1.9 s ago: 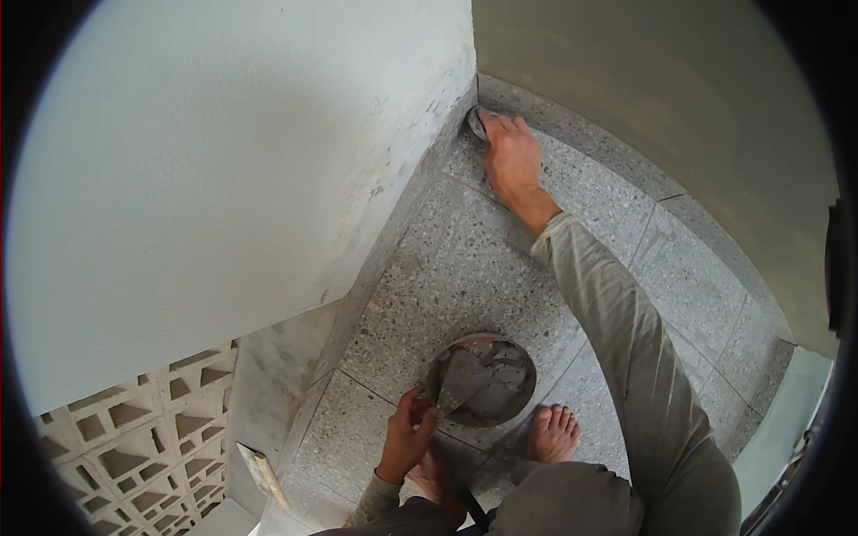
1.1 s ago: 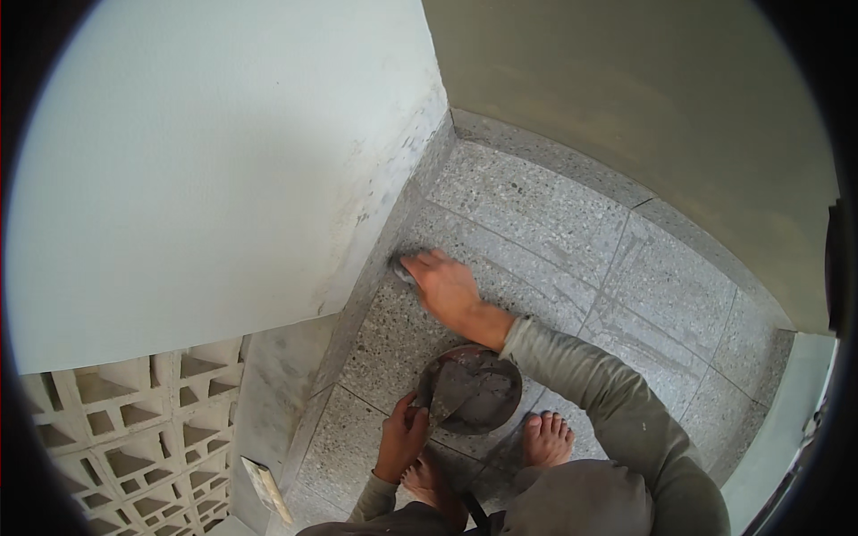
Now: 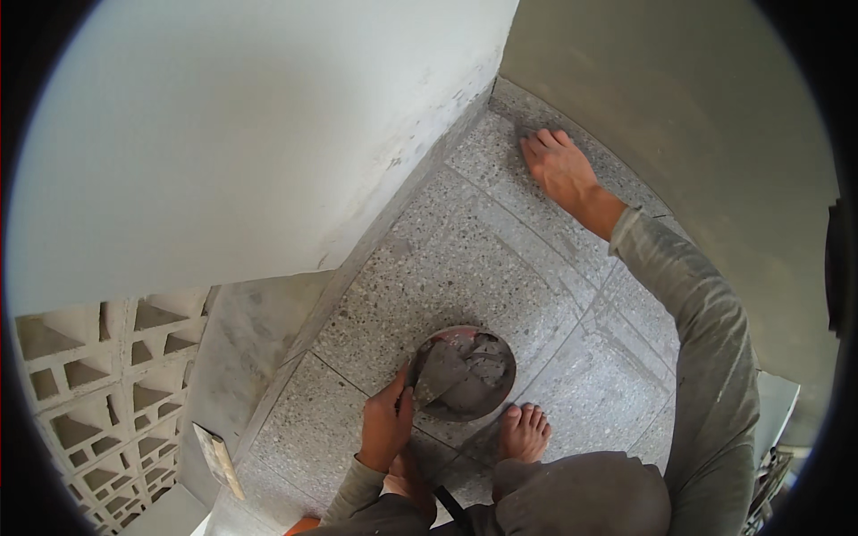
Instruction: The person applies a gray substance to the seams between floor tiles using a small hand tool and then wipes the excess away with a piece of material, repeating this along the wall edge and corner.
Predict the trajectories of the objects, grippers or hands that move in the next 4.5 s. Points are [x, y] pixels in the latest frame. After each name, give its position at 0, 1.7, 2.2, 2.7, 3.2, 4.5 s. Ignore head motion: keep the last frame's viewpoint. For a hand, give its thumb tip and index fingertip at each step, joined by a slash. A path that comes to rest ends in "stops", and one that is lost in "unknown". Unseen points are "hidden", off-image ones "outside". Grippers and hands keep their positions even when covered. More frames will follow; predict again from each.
round bowl of gray grout: [463, 374] [463, 369] [482, 351] [505, 346] [511, 380] [554, 387]
putty knife with yellow-green handle: [434, 381] [436, 379] [455, 364] [475, 363] [492, 386] [542, 384]
small gray rubber grout spreader: [527, 139] [617, 287] [530, 399] [526, 381] [500, 409] [706, 327]
left hand: [409, 389]/[405, 361] [411, 386]/[408, 357] [433, 373]/[428, 342] [454, 372]/[449, 338] [458, 372]/[464, 343] [540, 360]/[542, 342]
right hand: [537, 158]/[532, 146] [617, 282]/[607, 265] [540, 408]/[526, 380] [541, 395]/[535, 368] [513, 413]/[515, 394] [706, 344]/[716, 323]

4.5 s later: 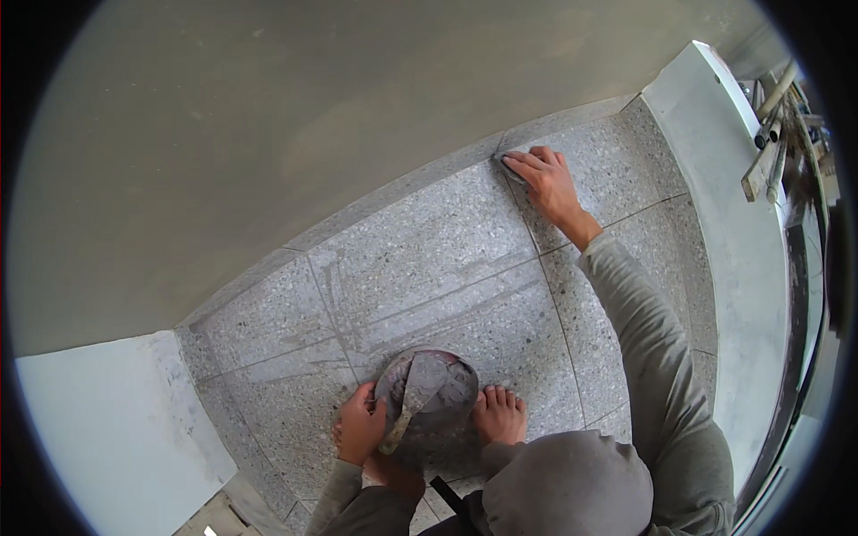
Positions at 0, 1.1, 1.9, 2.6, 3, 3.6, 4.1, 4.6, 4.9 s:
round bowl of gray grout: [428, 391] [430, 392] [425, 392] [420, 398] [343, 408] [316, 431] [307, 438] [304, 445] [300, 452]
putty knife with yellow-green handle: [412, 402] [413, 405] [411, 404] [406, 411] [334, 425] [315, 451] [311, 459] [310, 466] [306, 473]
small gray rubber grout spreader: [511, 169] [517, 157] [552, 252] [500, 284] [419, 323] [374, 367] [387, 395] [345, 376] [391, 421]
left hand: [382, 396]/[376, 380] [385, 397]/[380, 382] [385, 396]/[380, 382] [375, 403]/[371, 395] [309, 422]/[306, 415] [291, 462]/[286, 458] [289, 472]/[283, 468] [290, 481]/[285, 483] [289, 484]/[284, 483]
right hand: [537, 177]/[514, 152] [537, 165]/[516, 151] [571, 273]/[560, 250] [512, 304]/[509, 275] [430, 344]/[423, 317] [391, 378]/[374, 364] [403, 400]/[381, 390] [362, 388]/[346, 381] [409, 421]/[387, 416]

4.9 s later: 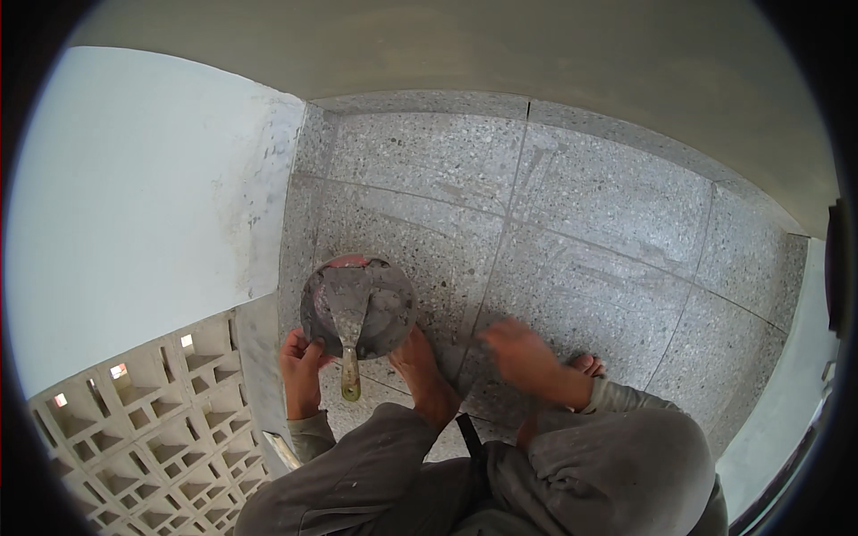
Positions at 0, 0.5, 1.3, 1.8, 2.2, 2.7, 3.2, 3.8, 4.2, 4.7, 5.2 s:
round bowl of gray grout: [358, 307] [381, 295] [415, 265] [438, 265] [518, 285] [538, 277] [552, 286] [566, 282] [587, 285] [634, 289] [673, 294]
putty knife with yellow-green handle: [349, 332] [369, 320] [398, 287] [420, 282] [495, 289] [516, 280] [529, 288] [542, 284] [563, 284] [614, 289] [659, 296]
small gray rubber grout spreader: [485, 332] [471, 371] [703, 281] [634, 296] [667, 322] [638, 369] [694, 303] [670, 399] [667, 409] [669, 441] [701, 354]
left hand: [321, 334]/[316, 330] [335, 322]/[330, 318] [363, 283]/[359, 271] [389, 270]/[386, 260] [474, 260]/[476, 249] [495, 254]/[497, 241] [511, 258]/[514, 245] [531, 249]/[531, 236] [555, 248]/[556, 233] [600, 246]/[596, 237] [652, 259]/[648, 243]
right hand: [501, 342]/[486, 325] [486, 371]/[473, 359] [694, 286]/[703, 270] [633, 308]/[642, 290] [657, 351]/[677, 325] [630, 390]/[651, 365] [700, 325]/[704, 301] [655, 428]/[676, 405] [654, 433]/[677, 404] [672, 454]/[683, 427] [696, 380]/[712, 336]

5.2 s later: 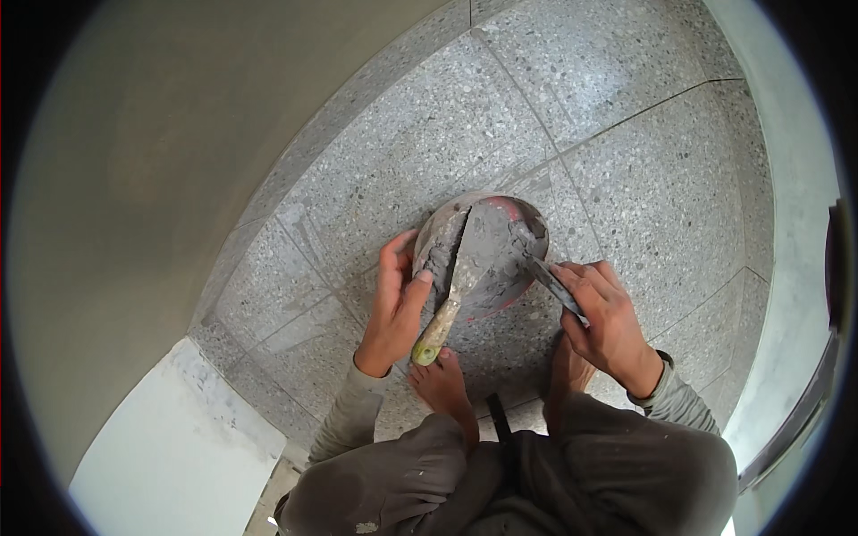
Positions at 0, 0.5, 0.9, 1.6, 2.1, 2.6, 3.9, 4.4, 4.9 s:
round bowl of gray grout: [481, 253] [487, 254] [488, 266] [467, 286] [463, 288] [467, 286] [478, 290] [481, 292] [491, 293]
putty knife with yellow-green handle: [463, 277] [476, 281] [474, 288] [455, 311] [453, 314] [455, 313] [464, 318] [471, 316] [479, 321]
small gray rubber grout spreader: [555, 288] [514, 305] [535, 341] [724, 95] [726, 100] [648, 123] [678, 118] [699, 85] [644, 122]
left hand: [423, 265]/[418, 235] [414, 228]/[445, 215] [406, 242]/[431, 232] [395, 270]/[411, 249] [393, 274]/[403, 255] [396, 272]/[411, 251] [401, 287]/[411, 259] [415, 279]/[424, 259] [423, 282]/[437, 263]
right hand: [571, 309]/[555, 265] [540, 321]/[517, 290] [545, 340]/[529, 321] [725, 103]/[728, 85] [724, 116]/[726, 91] [665, 145]/[660, 118] [684, 142]/[680, 119] [714, 107]/[709, 80] [652, 154]/[641, 123]

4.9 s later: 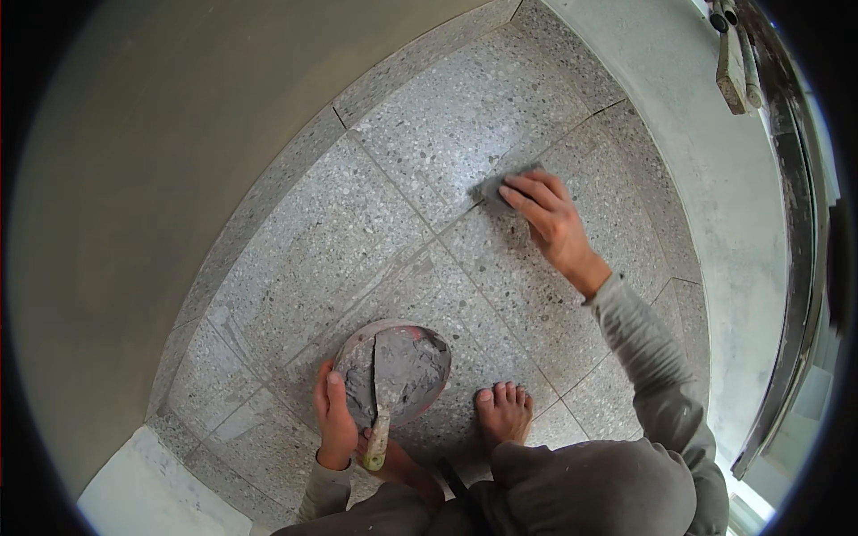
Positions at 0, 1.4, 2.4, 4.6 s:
small gray rubber grout spreader: [501, 189] [527, 212] [524, 160] [497, 214]
left hand: [327, 369]/[343, 354] [328, 379]/[343, 364] [314, 377]/[326, 359] [313, 377]/[320, 358]
right hand: [517, 214]/[498, 191] [551, 226]/[538, 196] [537, 178]/[525, 149] [516, 226]/[503, 196]

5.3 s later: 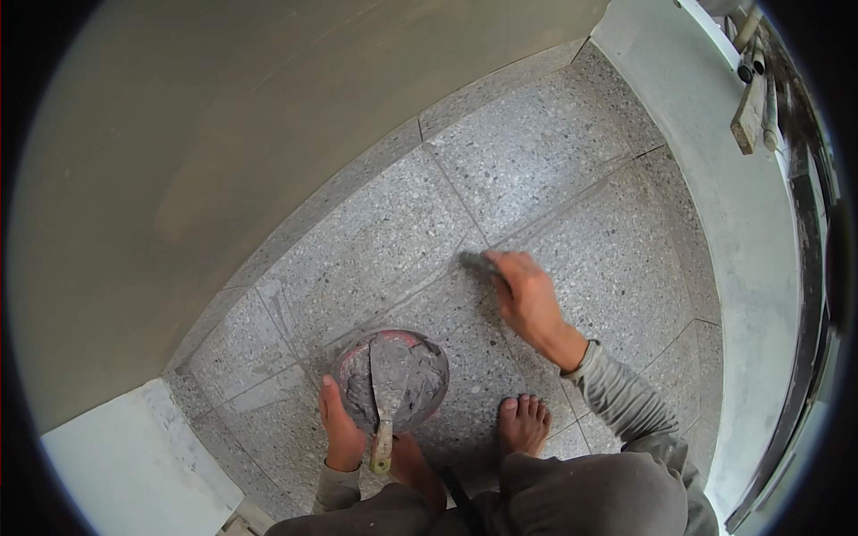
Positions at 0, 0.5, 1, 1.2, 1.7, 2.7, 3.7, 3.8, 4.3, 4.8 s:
round bowl of gray grout: [393, 382] [401, 389] [395, 390] [396, 393] [386, 392] [374, 399] [375, 403] [378, 402] [376, 405] [372, 407]
putty knife with yellow-green handle: [386, 405] [395, 413] [391, 414] [391, 414] [384, 414] [375, 424] stops
small gray rubber grout spreader: [480, 265] [488, 238] [478, 287] [468, 154] [421, 181] [429, 144] [412, 186] [456, 174] [412, 157] [443, 134]
left hand: [319, 373]/[344, 359] [331, 382]/[356, 369] [326, 387]/[353, 378] [329, 388]/[353, 378] [320, 392]/[341, 377] [309, 402]/[332, 387] [309, 404]/[333, 388] [311, 405]/[333, 389] [309, 409]/[331, 392] [305, 412]/[328, 390]
right hand: [500, 280]/[484, 251] [514, 248]/[493, 229] [507, 283]/[484, 271] [487, 169]/[472, 147] [423, 188]/[418, 174] [432, 126]/[433, 131] [412, 182]/[424, 165] [442, 172]/[453, 159] [403, 156]/[418, 144] [437, 134]/[449, 130]

